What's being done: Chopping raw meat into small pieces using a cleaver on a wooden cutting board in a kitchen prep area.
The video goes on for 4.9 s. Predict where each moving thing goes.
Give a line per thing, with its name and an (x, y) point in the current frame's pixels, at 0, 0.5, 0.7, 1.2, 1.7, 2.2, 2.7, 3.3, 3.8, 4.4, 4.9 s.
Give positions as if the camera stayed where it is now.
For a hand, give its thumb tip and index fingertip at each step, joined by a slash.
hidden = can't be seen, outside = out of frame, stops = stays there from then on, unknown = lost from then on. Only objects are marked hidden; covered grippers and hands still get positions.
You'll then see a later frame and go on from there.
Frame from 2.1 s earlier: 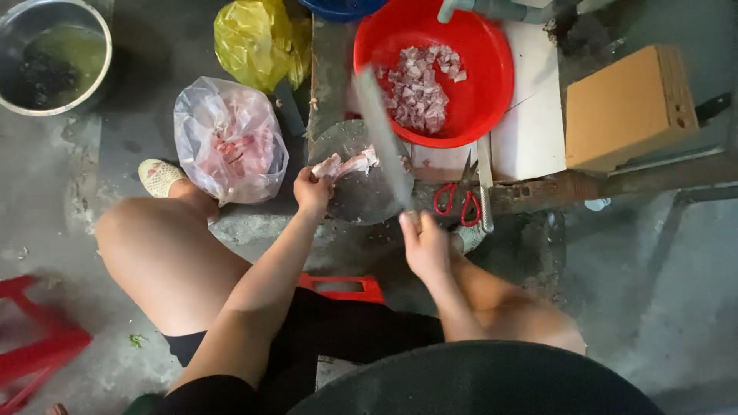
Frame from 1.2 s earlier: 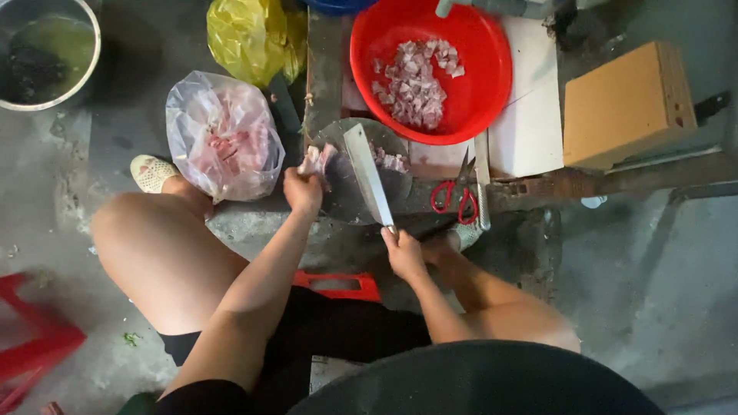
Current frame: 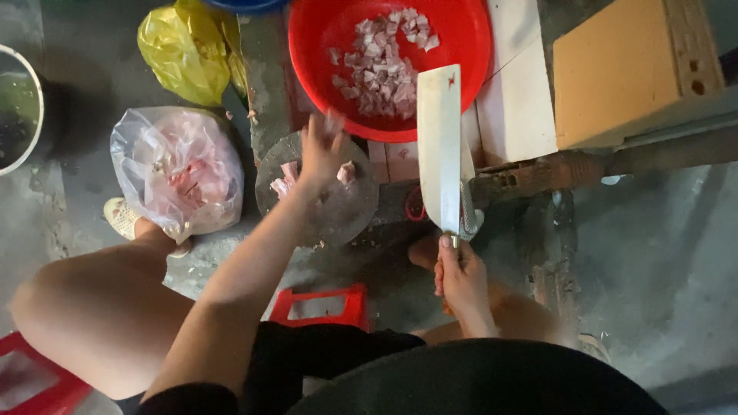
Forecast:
cleaver with wooden handle: (442, 161) (456, 163) (463, 167) (428, 176) (340, 208) (547, 344) (347, 201) (619, 237) (339, 199) (342, 217) (343, 211)
pale strip of raw pork: (286, 181) (286, 181) (286, 181) (295, 183) (318, 179) (315, 180) (310, 185) (315, 183) (312, 189) (321, 181) (306, 182)
handful of chopped pork pieces: (333, 122) (347, 158) hidden hidden hidden hidden hidden hidden hidden hidden hidden
left hand: (347, 136)/(326, 109) (364, 190)/(362, 165) (376, 146)/(371, 108) (318, 196)/(296, 171) (312, 191)/(302, 179) (307, 193)/(300, 181) (312, 198)/(299, 186) (314, 207)/(298, 182) (317, 201)/(307, 184) (312, 202)/(302, 184) (309, 201)/(296, 180)
right hand: (442, 237)/(438, 261) (452, 234)/(445, 260) (456, 234)/(446, 260) (429, 238)/(426, 265) (355, 255)/(374, 263) (500, 335)/(452, 275) (358, 247)/(377, 258) (408, 242)/(415, 244) (351, 248)/(363, 265) (341, 249)/(360, 255) (359, 260)/(377, 271)

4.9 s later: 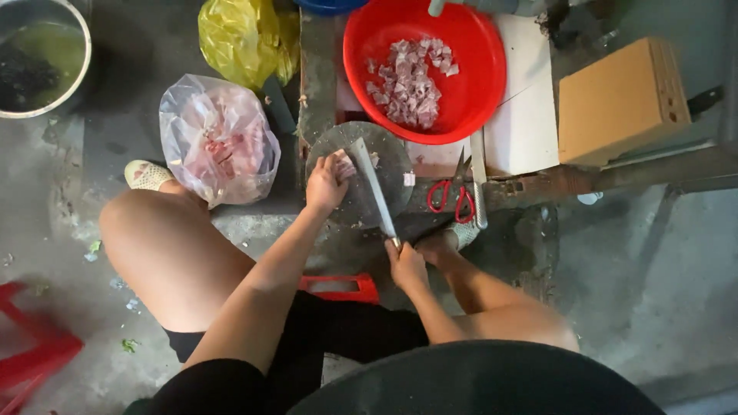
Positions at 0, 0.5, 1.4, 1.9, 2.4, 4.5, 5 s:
cleaver with wooden handle: (375, 196) (666, 203) (360, 183) (442, 176) (509, 159) (381, 164) (381, 165)
pale strip of raw pork: (346, 164) (342, 167) (346, 167) (369, 155) (376, 166) hidden hidden
triangular slab of raw pork ribs: hidden hidden hidden hidden hidden (220, 148) (237, 149)
left hand: (346, 182)/(337, 161) (340, 192)/(317, 171) (343, 183)/(341, 175) (376, 173)/(360, 143) (396, 183)/(393, 158) (204, 166)/(210, 170) (241, 170)/(243, 170)
right hand: (386, 241)/(398, 256) (683, 253)/(600, 166) (369, 228)/(380, 244) (451, 236)/(453, 263) (487, 217)/(477, 242) (398, 221)/(408, 236) (395, 217)/(406, 233)

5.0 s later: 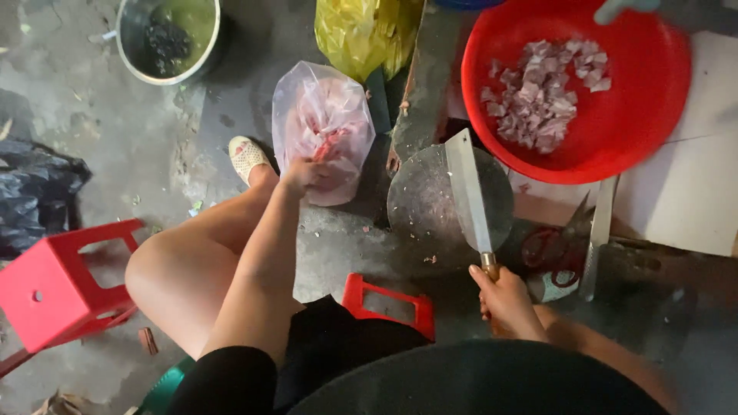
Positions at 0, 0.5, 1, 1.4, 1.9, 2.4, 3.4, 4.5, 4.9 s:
cleaver with wooden handle: (472, 205) (473, 229) (457, 157) (443, 100) (429, 105) (422, 72) (426, 96) stops
pointed steel kitchen knife: (598, 236) (598, 236) (598, 236) (598, 236) (598, 236) (598, 236) (612, 230) (506, 238) (501, 250)
triangular slab of raw pork ribs: (326, 144) (331, 141) (344, 128) (343, 120) (309, 107) (316, 111) (463, 190) (459, 188) (457, 193)
left hand: (325, 166)/(327, 166) (320, 169)/(321, 159) (316, 190)/(323, 159) (317, 167)/(320, 143) (292, 145)/(288, 122) (296, 148)/(292, 129) (426, 201)/(421, 190) (477, 211)/(481, 205) (439, 185)/(447, 181)
right hand: (473, 267)/(481, 287) (475, 289)/(481, 307) (449, 213)/(455, 226) (411, 153)/(430, 156) (400, 166)/(412, 167) (389, 134)/(407, 127) (587, 271)/(608, 267) (523, 287)/(538, 282) (516, 304)/(527, 299)

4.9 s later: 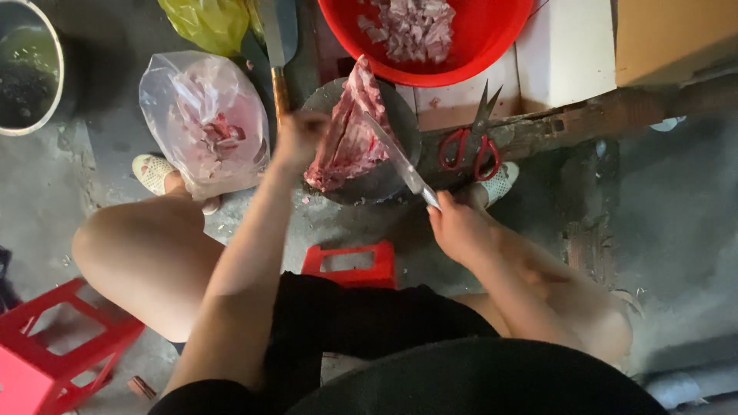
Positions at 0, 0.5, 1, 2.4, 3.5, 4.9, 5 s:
pointed steel kitchen knife: (406, 169) (392, 190) (379, 171) (402, 139) (400, 186) (506, 120) (506, 120)
triangular slab of raw pork ribs: (352, 133) (352, 133) (352, 133) (344, 147) (351, 149) (339, 132) (323, 127)
left hand: (327, 130)/(332, 123) (254, 146)/(252, 141) (285, 172)/(283, 163) (321, 160)/(308, 162) (348, 147)/(345, 138) (328, 159)/(312, 145) (331, 171)/(308, 145)
right hand: (429, 212)/(440, 204) (419, 231)/(429, 227) (404, 214)/(413, 212) (423, 186)/(431, 198) (418, 226)/(429, 228) (389, 131)/(397, 112) (325, 122)/(327, 104)

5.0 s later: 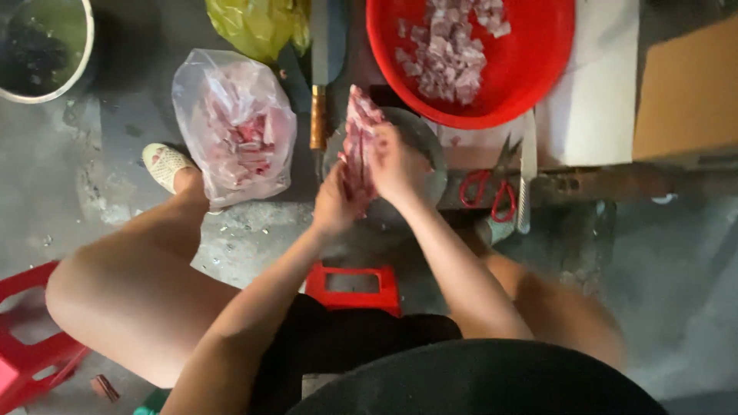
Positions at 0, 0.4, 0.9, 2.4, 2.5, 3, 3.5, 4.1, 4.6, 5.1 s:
cleaver with wooden handle: (325, 58) (329, 43) (372, 109) (408, 216) (404, 204) (403, 208) (418, 229) (401, 205) (402, 217) (419, 226)
triangular slab of raw pork ribs: (363, 148) (377, 145) (377, 144) (388, 140) stops
left hand: (363, 191)/(344, 163) (353, 219)/(343, 194) (378, 206)/(368, 185) (386, 213)/(384, 181) (385, 212)/(382, 181) (388, 206)/(380, 178) (381, 208)/(382, 176) (380, 207)/(382, 177) (384, 207)/(386, 178) (366, 201)/(363, 180)
right hand: (371, 146)/(377, 129) (309, 112)/(320, 79) (374, 203)/(383, 169) (448, 240)/(451, 242) (423, 257)/(432, 238) (425, 267)/(434, 250) (433, 281)/(444, 271) (419, 263)/(429, 246) (423, 270)/(433, 253) (450, 249)/(460, 244)

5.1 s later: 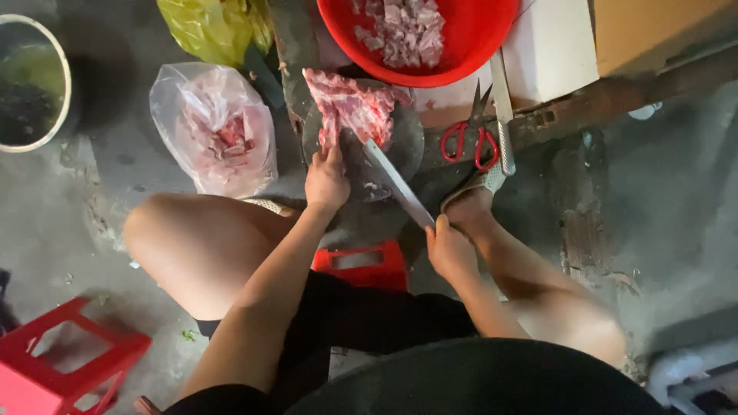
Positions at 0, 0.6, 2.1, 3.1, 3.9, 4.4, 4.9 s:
cleaver with wooden handle: (404, 194) (349, 152) (373, 165) (362, 173) (374, 177) (372, 158) (374, 157)
triangular slab of raw pork ribs: (353, 112) (372, 160) (379, 138) (371, 167) (387, 159) (401, 152) (417, 145)
curved red pork rib strip: hidden hidden hidden hidden (336, 150) (340, 164) (329, 150)
left hand: (345, 179)/(339, 160) (341, 198)/(344, 189) (368, 189)/(360, 179) (355, 191)/(348, 186) (340, 183)/(334, 179) (328, 188)/(319, 183) (311, 169)/(292, 141)
right hand: (435, 208)/(445, 202) (374, 210)/(382, 195) (390, 219)/(403, 204) (374, 216)/(389, 223) (378, 234)/(396, 246) (382, 209)/(388, 215) (392, 211)/(404, 221)

